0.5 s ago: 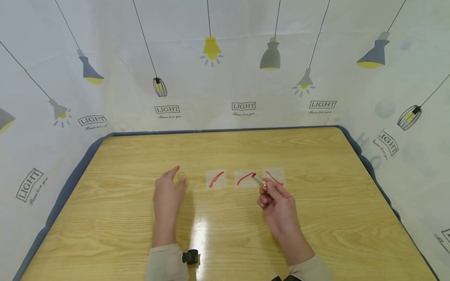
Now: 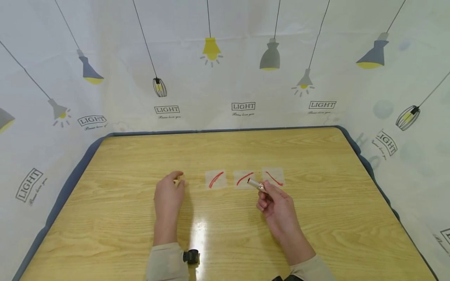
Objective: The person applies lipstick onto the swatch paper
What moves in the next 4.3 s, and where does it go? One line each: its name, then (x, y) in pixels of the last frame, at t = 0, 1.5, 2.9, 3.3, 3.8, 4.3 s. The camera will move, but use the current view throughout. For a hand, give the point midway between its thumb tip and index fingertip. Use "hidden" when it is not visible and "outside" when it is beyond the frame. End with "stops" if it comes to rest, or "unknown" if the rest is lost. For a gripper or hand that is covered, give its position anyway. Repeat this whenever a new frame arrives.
silver lipstick tube: (258, 186) (248, 185) (271, 190) (290, 181) (299, 173) (299, 172)
clear lipstick cap: (179, 180) (232, 182) (267, 184) (290, 174) (300, 167) (300, 166)
left hand: (186, 174) (230, 179) (263, 172) (288, 171) (298, 165) (298, 163)
right hand: (262, 181) (255, 181) (268, 190) (284, 182) (293, 175) (293, 173)

